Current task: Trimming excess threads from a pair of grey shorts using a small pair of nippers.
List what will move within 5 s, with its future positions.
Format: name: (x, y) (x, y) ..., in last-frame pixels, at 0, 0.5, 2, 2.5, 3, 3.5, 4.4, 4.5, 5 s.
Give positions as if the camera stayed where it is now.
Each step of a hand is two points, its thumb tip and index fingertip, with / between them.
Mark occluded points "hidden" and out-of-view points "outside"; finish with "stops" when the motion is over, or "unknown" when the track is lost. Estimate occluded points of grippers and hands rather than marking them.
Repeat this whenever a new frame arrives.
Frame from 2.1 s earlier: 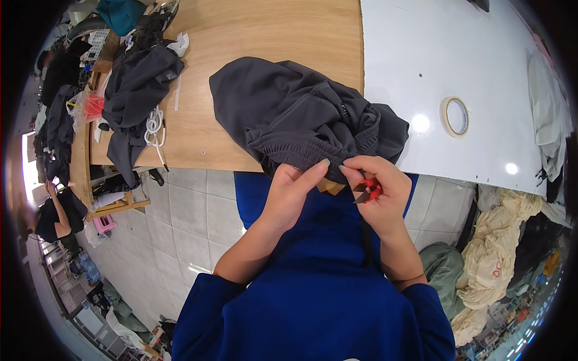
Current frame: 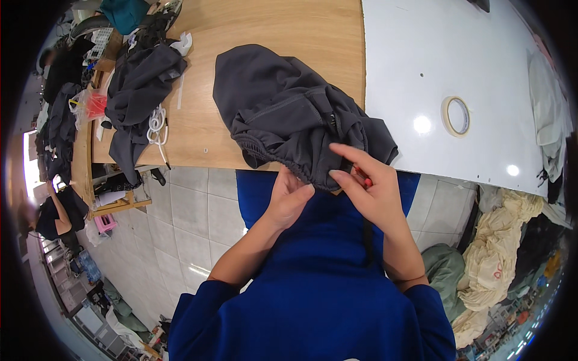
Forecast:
grey shorts: (298, 117) (292, 122) (283, 121) (298, 120) (342, 79) (378, 48) (322, 93) (319, 95) (322, 103)
red thread nippers: (363, 179) (369, 176) (350, 127) (404, 104) (480, 76) (459, 97) (432, 122) (400, 149) (403, 139)
left hand: (308, 184)/(304, 146) (297, 191)/(304, 150) (219, 151)/(241, 135) (210, 108)/(237, 85) (160, 70)/(203, 19) outside (253, 110)/(250, 94) (283, 137)/(283, 127) (261, 72)/(262, 69)
right hand: (339, 177)/(338, 154) (340, 173)/(341, 171) (339, 122)/(335, 120) (363, 121)/(339, 109) (489, 90)/(454, 34) unknown

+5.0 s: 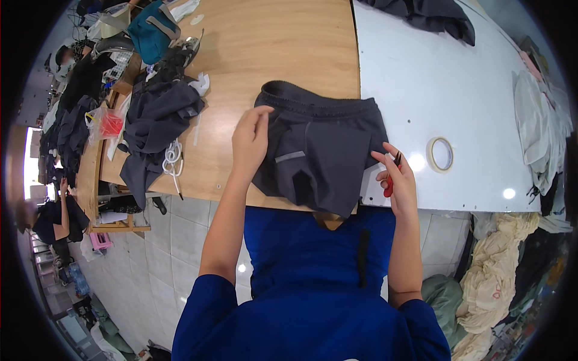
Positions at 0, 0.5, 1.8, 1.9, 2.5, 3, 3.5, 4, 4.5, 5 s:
red thread nippers: (391, 178) (391, 197) (388, 171) (388, 169) (365, 203) (358, 198) (356, 197) (354, 195) (350, 202) (346, 208)
left hand: (269, 120)/(270, 118) (243, 181)/(247, 174) (269, 186)/(273, 172) (272, 184)/(277, 178) (276, 164)/(306, 153) (276, 165)/(309, 153) (280, 169)/(313, 160) (283, 169)/(317, 161) (281, 170)/(314, 162) (292, 176)/(292, 142)
right hand: (387, 155)/(383, 148) (380, 192)/(391, 165) (367, 175)/(363, 172) (374, 171)/(372, 166) (353, 201)/(354, 181) (345, 198)/(352, 173) (364, 192)/(363, 185) (342, 199)/(345, 176) (342, 195)/(345, 175) (326, 204)/(337, 182)

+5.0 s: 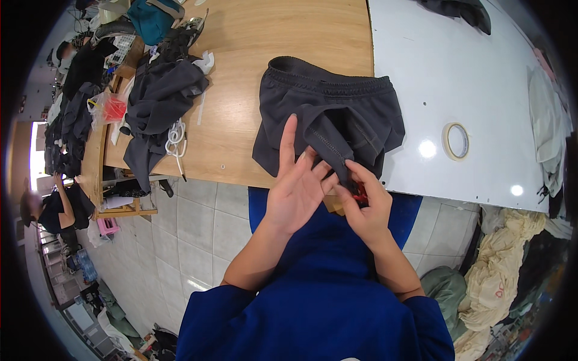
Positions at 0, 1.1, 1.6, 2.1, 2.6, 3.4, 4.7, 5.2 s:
grey shorts: (330, 122) (343, 135) (342, 148) (332, 150) (330, 145) (330, 146) (358, 165) (294, 121)
red thread nippers: (359, 192) (424, 176) (424, 183) (399, 196) (393, 186) (401, 198) (460, 179) (440, 182)
left hand: (302, 155)/(302, 120) (286, 147)/(289, 150) (308, 101)/(325, 78) (261, 131)/(276, 119) (291, 166)/(281, 145) (314, 166)/(335, 162) (275, 144)/(282, 146) (207, 113)/(228, 98)
right hand: (337, 187)/(350, 165) (425, 162)/(423, 149) (430, 164)/(430, 156) (375, 187)/(384, 167) (380, 175)/(375, 174) (399, 196)/(409, 164) (455, 170)/(438, 154) (453, 164)/(447, 154)

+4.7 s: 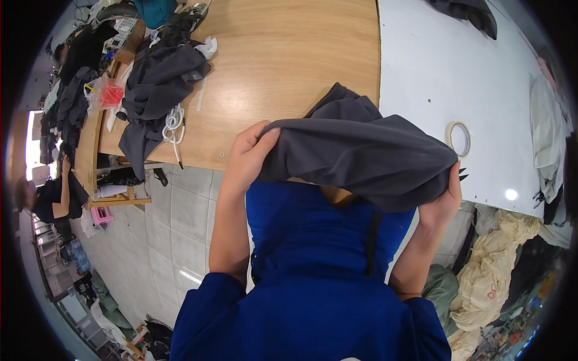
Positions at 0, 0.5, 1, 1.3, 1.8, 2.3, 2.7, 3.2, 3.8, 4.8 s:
grey shorts: (361, 155) (298, 108) (342, 168) (324, 191) (239, 187) (279, 185) (275, 193) hidden hidden hidden
red thread nippers: (461, 175) (440, 178) (403, 165) (371, 156) (325, 115) (324, 119) (325, 120) (315, 123) (319, 128) (438, 21)
bunch of grey shorts: (468, 14) (468, 14) (468, 14) (468, 14) (468, 14) (468, 14) (468, 14) (468, 14) (468, 14) outside
left hand: (277, 130)/(284, 133) (208, 96)/(231, 81) (323, 141)/(334, 115) (302, 192)/(321, 166) (244, 198)/(268, 180) (284, 180)/(300, 170) (265, 190)/(281, 183) unknown
right hand: (457, 166)/(441, 149) (454, 161)/(448, 150) (376, 157)/(369, 141) (350, 157)/(345, 142) (324, 120)/(321, 103) (322, 123)/(319, 107) (319, 122)/(319, 108) (316, 124)/(315, 110) (319, 130)/(316, 114) outside/(454, 14)

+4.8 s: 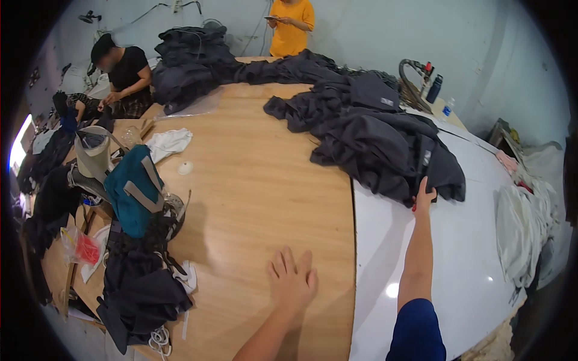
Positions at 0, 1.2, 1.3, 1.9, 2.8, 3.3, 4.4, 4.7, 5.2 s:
red thread nippers: (415, 206) (359, 328) (356, 336) (324, 357) (357, 353) outside (367, 360) outside outside
bunch of grey shorts: (384, 155) (337, 251) (344, 251) (360, 277) stops
grey shorts: (435, 171) (397, 278) (399, 282) (393, 295) (395, 291) outside outside outside outside
left hand: (317, 271)/(310, 252) (295, 270)/(278, 250) (295, 268)/(278, 248) (295, 318)/(301, 306) (362, 310)/(350, 293) outside outside/(288, 360) outside outside
right hand: (425, 177)/(431, 189) (346, 326)/(379, 309) (344, 333)/(376, 316) (317, 359)/(329, 349) (351, 353)/(355, 348) (380, 359)/(391, 357) outside/(363, 354) outside/(402, 358) outside

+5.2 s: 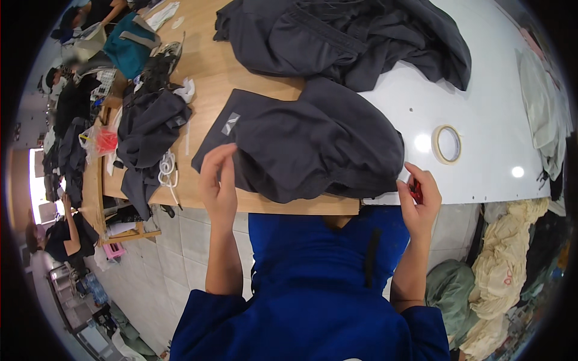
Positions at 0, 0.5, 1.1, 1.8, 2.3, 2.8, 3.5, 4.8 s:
red thread nippers: (415, 190) (343, 191) (352, 194) (354, 203) (359, 191) (333, 208) (331, 210) (334, 194)
grey shorts: (307, 144) (297, 140) (298, 145) (297, 151) (298, 151) (304, 156) (305, 159) (303, 153)
left hand: (230, 161)/(235, 152) (297, 197)/(288, 189) (318, 211)/(315, 201) (254, 181)/(251, 176) (283, 180)/(287, 180) (292, 194)/(304, 186) (298, 195)/(299, 189) (303, 193)/(308, 185)
right hand: (399, 185)/(406, 166) (342, 198)/(343, 176) (336, 207)/(333, 194) (336, 209)/(342, 183) (352, 200)/(351, 178) (327, 214)/(327, 192) (328, 215)/(331, 195) (331, 203)/(335, 183)

